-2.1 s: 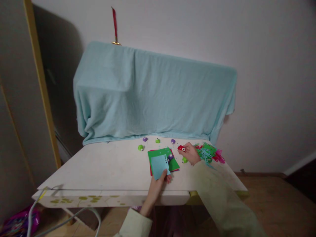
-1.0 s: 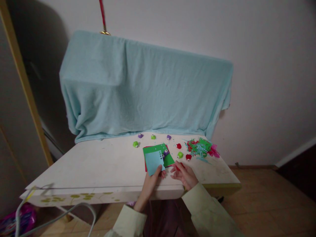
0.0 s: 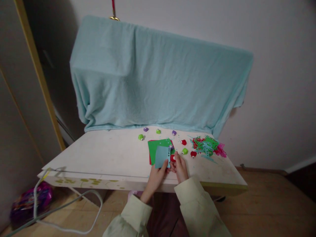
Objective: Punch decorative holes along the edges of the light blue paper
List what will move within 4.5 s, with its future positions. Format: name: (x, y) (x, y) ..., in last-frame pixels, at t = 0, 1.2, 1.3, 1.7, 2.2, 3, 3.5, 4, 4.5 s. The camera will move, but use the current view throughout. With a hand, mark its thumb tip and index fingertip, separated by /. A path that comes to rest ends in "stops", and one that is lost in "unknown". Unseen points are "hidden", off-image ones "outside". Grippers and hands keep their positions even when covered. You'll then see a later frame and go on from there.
light blue paper square: (162, 157) (167, 158) stops
right hand: (177, 154)/(172, 160) (169, 160)/(168, 159) (169, 160)/(168, 159) (170, 160)/(169, 158) (170, 160)/(171, 165) (170, 165)/(171, 166) stops

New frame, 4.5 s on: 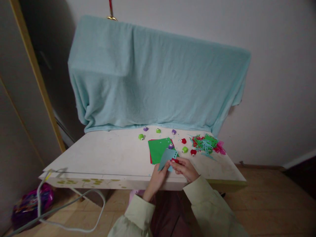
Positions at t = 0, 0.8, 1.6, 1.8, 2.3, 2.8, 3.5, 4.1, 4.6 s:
left hand: (169, 162)/(171, 169) (170, 163)/(171, 172) (168, 160)/(170, 162) (168, 160)/(169, 161) (167, 160)/(166, 157) (167, 160)/(167, 158) (169, 161)/(169, 159) (170, 161)/(171, 162) (167, 160)/(169, 164)

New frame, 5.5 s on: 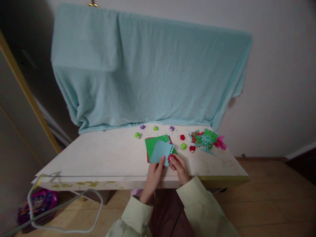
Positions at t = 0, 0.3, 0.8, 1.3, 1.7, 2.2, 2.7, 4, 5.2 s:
light blue paper square: (162, 152) (161, 152) (159, 151) (160, 151) (160, 151) (160, 152) (162, 153) (163, 155) (169, 164)
right hand: (171, 158)/(171, 163) (171, 158)/(171, 162) (178, 153)/(173, 154) (175, 155)/(171, 158) (174, 156)/(170, 161) (172, 158)/(170, 156) (170, 158)/(169, 159) stops

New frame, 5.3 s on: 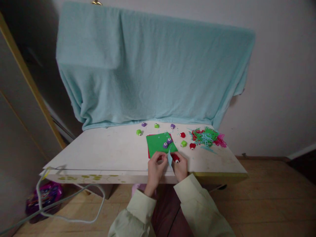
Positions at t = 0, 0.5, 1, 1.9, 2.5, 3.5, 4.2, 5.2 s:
light blue paper square: (170, 159) (169, 157) (168, 153) (163, 152) (161, 146) (156, 145) stops
red craft punch: (176, 158) (179, 156) (180, 156) (181, 158) (183, 155) (168, 155) (165, 157) (163, 159)
left hand: (167, 158)/(167, 157) (165, 156)/(166, 155) (163, 154)/(164, 154) (184, 143)/(184, 136) (164, 157)/(169, 163) (158, 155)/(158, 163) stops
right hand: (170, 156)/(169, 156) (173, 153)/(172, 154) (174, 153)/(173, 155) (174, 151)/(174, 152) (175, 151)/(174, 153) (169, 154)/(166, 158) (166, 156)/(164, 161) (163, 159)/(162, 163)

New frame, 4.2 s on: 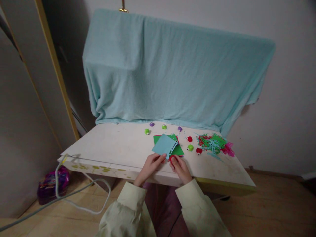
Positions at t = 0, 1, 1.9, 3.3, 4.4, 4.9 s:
light blue paper square: (164, 146) (164, 146) (163, 148) (168, 152) stops
left hand: (165, 155)/(165, 164) (164, 155)/(163, 164) (163, 158)/(164, 165) (166, 159)/(168, 165) (166, 160)/(164, 171) (166, 160)/(165, 171)
right hand: (173, 158)/(171, 162) (171, 160)/(168, 164) (169, 164)/(168, 160) (168, 162)/(166, 164) (168, 161)/(167, 167) (168, 161)/(166, 168)

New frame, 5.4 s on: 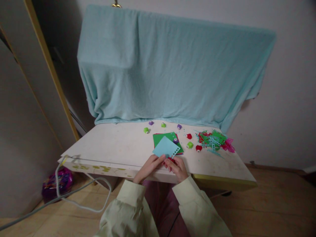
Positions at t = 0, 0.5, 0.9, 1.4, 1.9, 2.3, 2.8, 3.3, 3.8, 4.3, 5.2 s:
light blue paper square: (166, 147) (166, 146) (163, 145) (161, 143) (161, 144) (161, 143) (161, 144) (162, 143) (156, 146) (157, 147) (160, 149)
red craft punch: (170, 161) (169, 158) (169, 158) (168, 159) (169, 157) (170, 156) (171, 156) (170, 156) (174, 154) (168, 155) (169, 156)
left hand: (165, 156)/(166, 167) (163, 153)/(164, 163) (162, 152)/(162, 163) (160, 151)/(158, 161) (162, 153)/(161, 162) (163, 154)/(162, 162) (162, 153)/(162, 161) (163, 153)/(162, 161) (161, 153)/(161, 160) (162, 154)/(162, 157) (162, 153)/(164, 157)
right hand: (167, 159)/(167, 166) (165, 158)/(164, 161) (166, 158)/(164, 162) (165, 160)/(166, 164) (167, 158)/(167, 161) (169, 156)/(169, 160) (169, 156)/(169, 160) (171, 157)/(167, 156) (179, 151)/(171, 155) (168, 157)/(167, 159) (168, 157)/(168, 160)

